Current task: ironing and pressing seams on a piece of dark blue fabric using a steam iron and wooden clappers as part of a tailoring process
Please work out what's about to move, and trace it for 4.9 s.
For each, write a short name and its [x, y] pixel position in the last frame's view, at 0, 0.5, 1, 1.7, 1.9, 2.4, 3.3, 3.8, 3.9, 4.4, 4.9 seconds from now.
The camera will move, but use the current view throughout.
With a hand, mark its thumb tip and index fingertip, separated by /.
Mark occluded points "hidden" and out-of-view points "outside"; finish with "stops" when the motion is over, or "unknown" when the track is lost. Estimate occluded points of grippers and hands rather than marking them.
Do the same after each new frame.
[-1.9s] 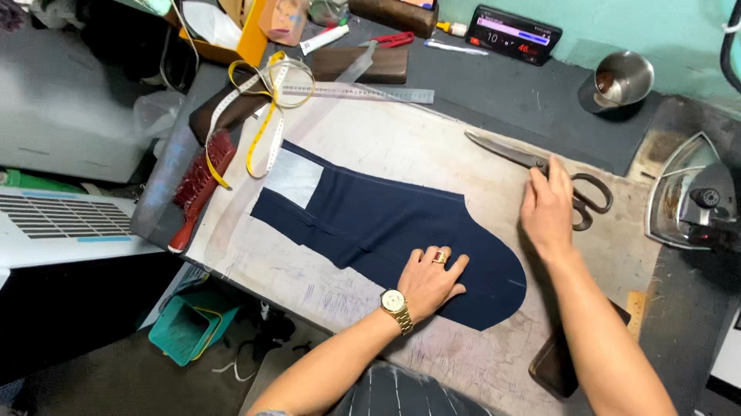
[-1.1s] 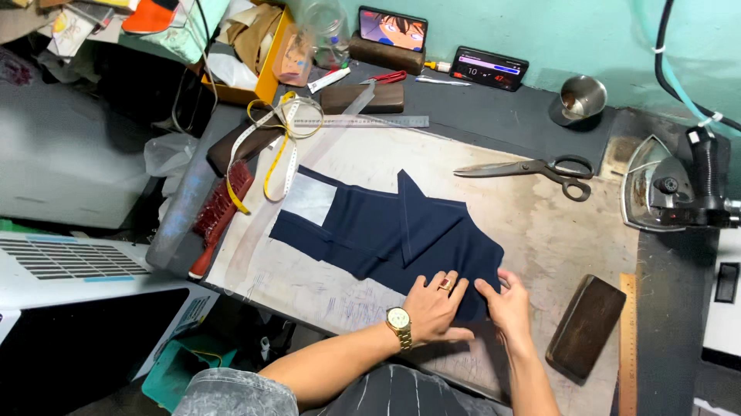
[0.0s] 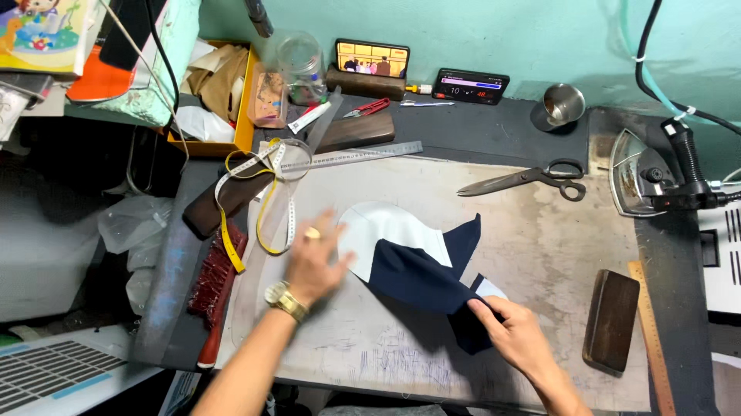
dark blue fabric piece: [417, 272] [476, 248] [449, 284] [436, 272] [438, 274] [443, 271] [437, 270] stops
dark wooden clapper: [610, 320] [610, 320] [610, 320] [610, 320] [610, 320] [610, 320] [532, 227] stops
brown wooden clapper: [353, 132] [353, 132] [353, 132] [353, 132] [353, 132] [353, 132] [353, 132] [366, 133] [377, 121] [525, 302] [510, 343]
left hand: [345, 240]/[340, 221] [369, 205]/[401, 182] [329, 336]/[351, 309] [395, 235]/[388, 212] [381, 260]/[379, 238] [392, 239]/[400, 225] [468, 241]/[475, 225] [365, 149]/[368, 125] [381, 148]/[382, 118] [534, 318]/[544, 280] [542, 335]/[542, 309]
right hand: [475, 305]/[473, 317] [575, 284]/[583, 280] [552, 352]/[538, 327] [491, 232]/[495, 224] [499, 198]/[506, 184] [494, 307]/[495, 297] [524, 246]/[520, 220] [516, 340]/[518, 341] [511, 342]/[512, 331] [504, 368]/[510, 365] [570, 276]/[565, 273]

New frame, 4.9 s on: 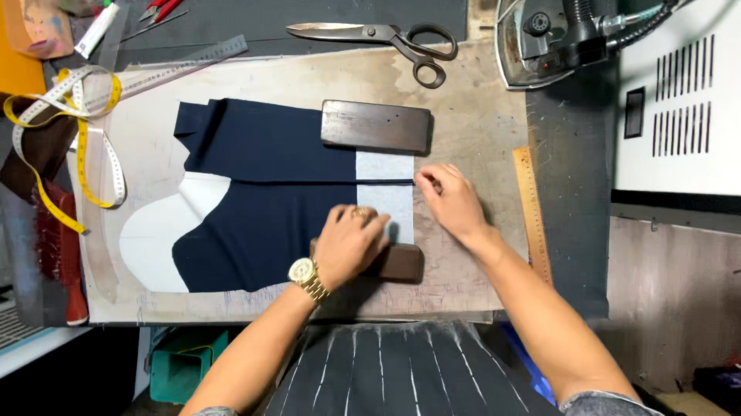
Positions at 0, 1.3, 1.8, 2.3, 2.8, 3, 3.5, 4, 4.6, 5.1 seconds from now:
dark blue fabric piece: [284, 196] [284, 196] [284, 196] [284, 196] [284, 196] [270, 198] [272, 211] stops
steam iron: [544, 35] [545, 26] [535, 130] [459, 210] [427, 199] [422, 200] [393, 194] [373, 193] [326, 188] [314, 186]
left hand: [388, 252]/[392, 223] [381, 189]/[393, 177] [381, 196]/[400, 182] [381, 194]/[394, 180] [250, 189]/[253, 174] [231, 185]/[228, 180] [199, 195]/[197, 171] [192, 206]/[193, 157] [192, 198]/[190, 151] [193, 213]/[191, 150]
right hand: [419, 182]/[417, 180] [551, 42]/[556, 25] [548, 84]/[552, 101] [443, 209]/[465, 199] [411, 212]/[429, 192] [408, 210]/[427, 189] [375, 210]/[402, 189] [362, 205]/[395, 192] [296, 199]/[331, 186] [286, 199]/[319, 184]

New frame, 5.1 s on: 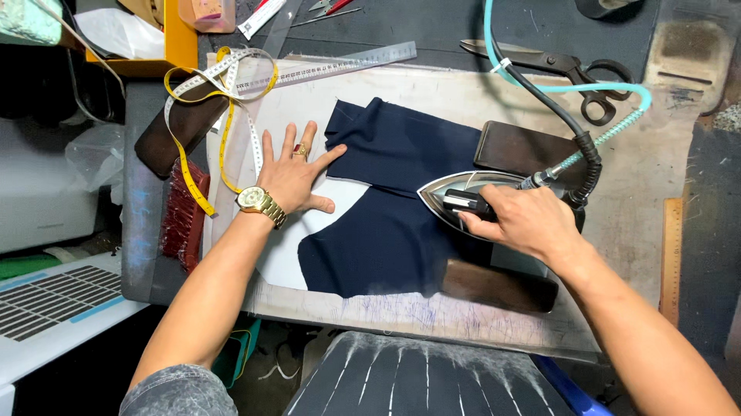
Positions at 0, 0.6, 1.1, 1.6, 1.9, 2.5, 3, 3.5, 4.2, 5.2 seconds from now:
steam iron: [475, 205] [426, 197] [385, 190] [350, 182] [350, 187] [360, 183] [387, 187] [489, 208] [556, 222] [645, 263]
dark wooden clapper: [181, 129] [181, 129] [181, 129] [181, 129] [181, 129] [178, 125] [201, 184] [352, 189] [435, 202] [436, 146]
right hand: [466, 217]/[493, 205] [406, 210]/[433, 196] [357, 202]/[387, 190] [315, 194]/[346, 181] [310, 202]/[340, 186] [323, 196]/[356, 181] [360, 197]/[393, 180] [482, 226]/[521, 217] [565, 235]/[598, 227] [504, 312]/[511, 287]

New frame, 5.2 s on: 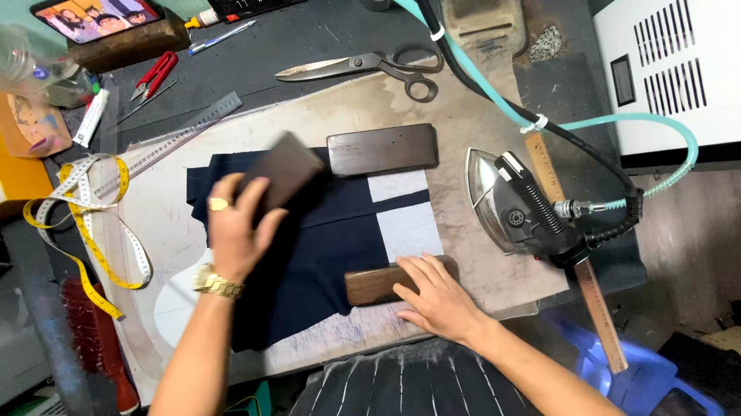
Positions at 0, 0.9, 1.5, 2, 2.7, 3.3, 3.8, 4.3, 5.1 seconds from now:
dark blue fabric piece: [318, 231] [318, 231] [318, 231] [318, 231] [317, 226] [271, 237] stops
dark wooden clapper: [382, 149] [382, 149] [379, 135] [310, 81] stops
brown wooden clapper: [396, 282] [426, 193] [408, 226] stops
dark wooden clapper: [272, 183] [156, 176] [420, 207] stops
left hand: [285, 218]/[274, 188] [173, 196]/[137, 170] [352, 166]/[360, 129] [160, 191]/[156, 172] [181, 171]/[172, 175] [193, 281]/[181, 259] [200, 245]/[196, 222] [182, 244]/[185, 242] [207, 240]/[188, 245]
right hand: [397, 308]/[392, 282] [395, 214]/[420, 191] [396, 232]/[433, 205] [482, 247]/[489, 241] [217, 338]/[217, 327] [280, 311]/[281, 302] [264, 316]/[264, 309] [260, 269]/[261, 265] [230, 272]/[229, 263]

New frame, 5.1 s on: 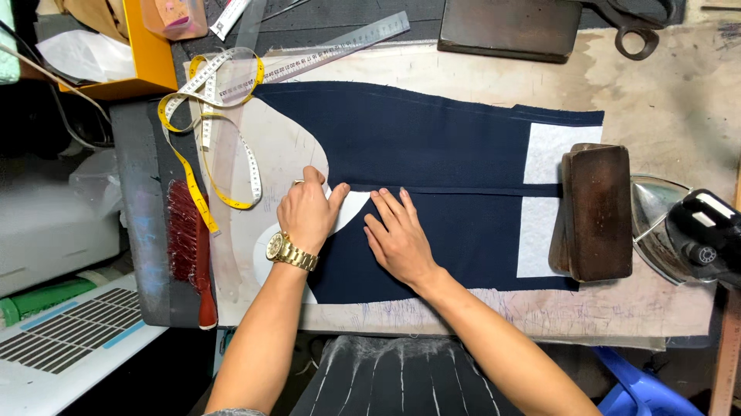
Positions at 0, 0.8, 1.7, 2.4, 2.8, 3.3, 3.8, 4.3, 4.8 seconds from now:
left hand: [343, 185]/[319, 184] [335, 186]/[327, 196] stops
right hand: [364, 227]/[365, 216] [384, 251]/[384, 241] [436, 261]/[443, 249] [363, 293]/[368, 275] [353, 286]/[359, 269] [338, 292]/[342, 274] [351, 285]/[357, 268] [355, 284]/[361, 270] [412, 224]/[419, 208]

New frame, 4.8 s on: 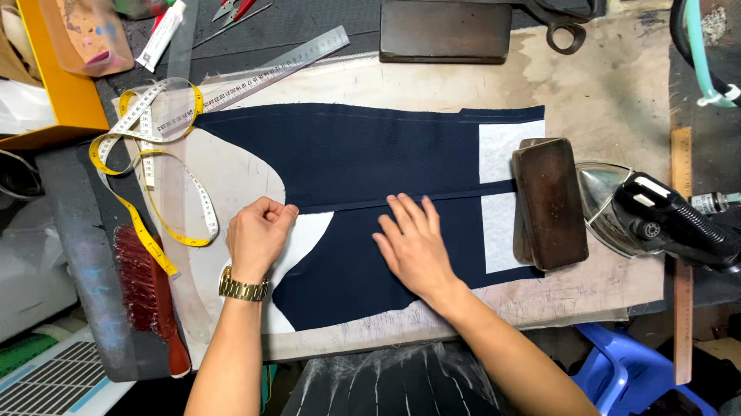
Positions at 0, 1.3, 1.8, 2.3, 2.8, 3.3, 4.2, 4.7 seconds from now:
dark blue fabric piece: [373, 210] [379, 214] [378, 209] [345, 221] [344, 220] [361, 222] [345, 235] [336, 244]
steam iron: [639, 214] [632, 220] [683, 203] [410, 230] [404, 223] [424, 222] [381, 228] [360, 233]
left hand: [291, 210]/[286, 220] [292, 212]/[282, 227] [289, 214]/[283, 223] [278, 217]/[271, 224] stops
right hand: [374, 237]/[379, 220] [684, 267]/[689, 226] [711, 188]/[713, 188] [408, 239]/[420, 209] [393, 241]/[419, 212] [411, 239]/[441, 213] [362, 245]/[392, 218] [335, 252]/[369, 222]

